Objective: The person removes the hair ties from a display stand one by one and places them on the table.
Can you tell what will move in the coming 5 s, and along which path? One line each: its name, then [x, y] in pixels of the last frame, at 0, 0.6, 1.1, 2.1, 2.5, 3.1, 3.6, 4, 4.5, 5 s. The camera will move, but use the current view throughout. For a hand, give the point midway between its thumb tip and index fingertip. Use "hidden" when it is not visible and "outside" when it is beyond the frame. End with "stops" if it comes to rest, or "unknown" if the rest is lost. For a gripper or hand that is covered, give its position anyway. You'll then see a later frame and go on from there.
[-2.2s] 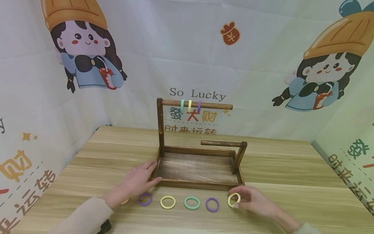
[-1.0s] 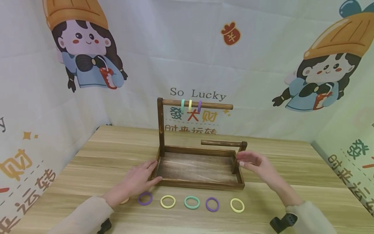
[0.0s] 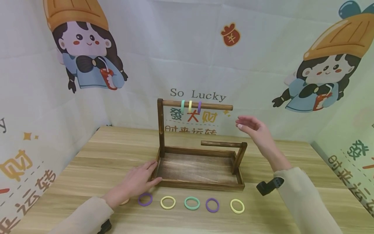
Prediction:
purple hair tie: [199, 107] [199, 107] [199, 107] [199, 107] [199, 106] [203, 105] [215, 104] [221, 105] [229, 106] [235, 109]
right hand: [230, 121] [224, 104] [213, 97] [194, 104] [192, 107] [195, 106] [205, 106] [211, 106] [218, 106] [224, 109]

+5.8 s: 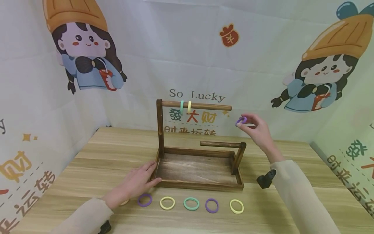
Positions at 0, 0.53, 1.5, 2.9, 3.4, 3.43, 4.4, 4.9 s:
purple hair tie: [241, 121] [247, 131] [256, 150] [264, 183] [260, 196] [260, 196] [258, 203] [258, 203]
right hand: [231, 119] [237, 126] [246, 146] [252, 177] [249, 189] [248, 189] [249, 191] [251, 168]

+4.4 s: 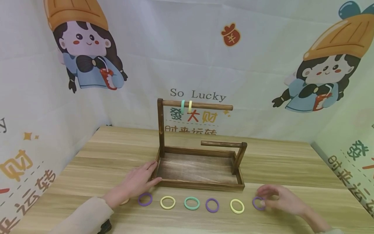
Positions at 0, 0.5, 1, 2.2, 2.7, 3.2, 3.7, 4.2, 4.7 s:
right hand: [250, 191] [251, 168] [251, 145] [231, 101] [210, 98] [191, 100] [186, 104] stops

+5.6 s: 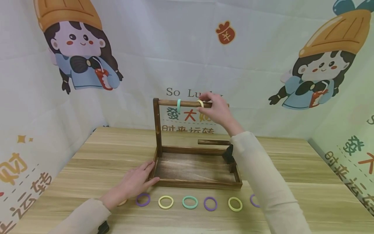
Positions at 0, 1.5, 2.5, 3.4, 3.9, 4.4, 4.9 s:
yellow hair tie: [201, 105] [218, 105] [240, 114] [250, 129] [259, 146] [265, 164] [271, 183]
right hand: [193, 105] [206, 107] [227, 113] [237, 126] [245, 142] [251, 159] [256, 177]

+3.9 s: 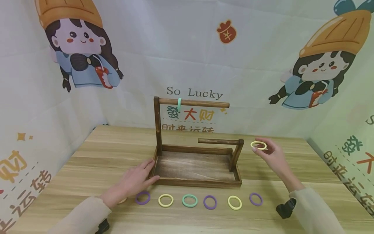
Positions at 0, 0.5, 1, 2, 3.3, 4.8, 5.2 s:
yellow hair tie: [259, 146] [265, 163] [270, 182] [274, 197] stops
right hand: [245, 142] [251, 158] [256, 176] [259, 189] [248, 140] [189, 99] [180, 100]

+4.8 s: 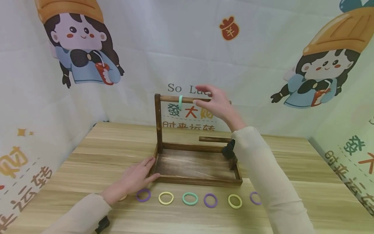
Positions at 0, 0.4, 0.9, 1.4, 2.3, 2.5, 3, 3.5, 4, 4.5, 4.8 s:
mint green hair tie: [180, 101] [180, 101] [180, 101] [180, 102] [190, 100] [197, 100] [207, 101] [217, 100] [227, 101] [236, 102] [241, 107]
right hand: [190, 97] [181, 98] [176, 100] [174, 102] [182, 101] [188, 101] [197, 102] [206, 101] [216, 102] [225, 101] [232, 105]

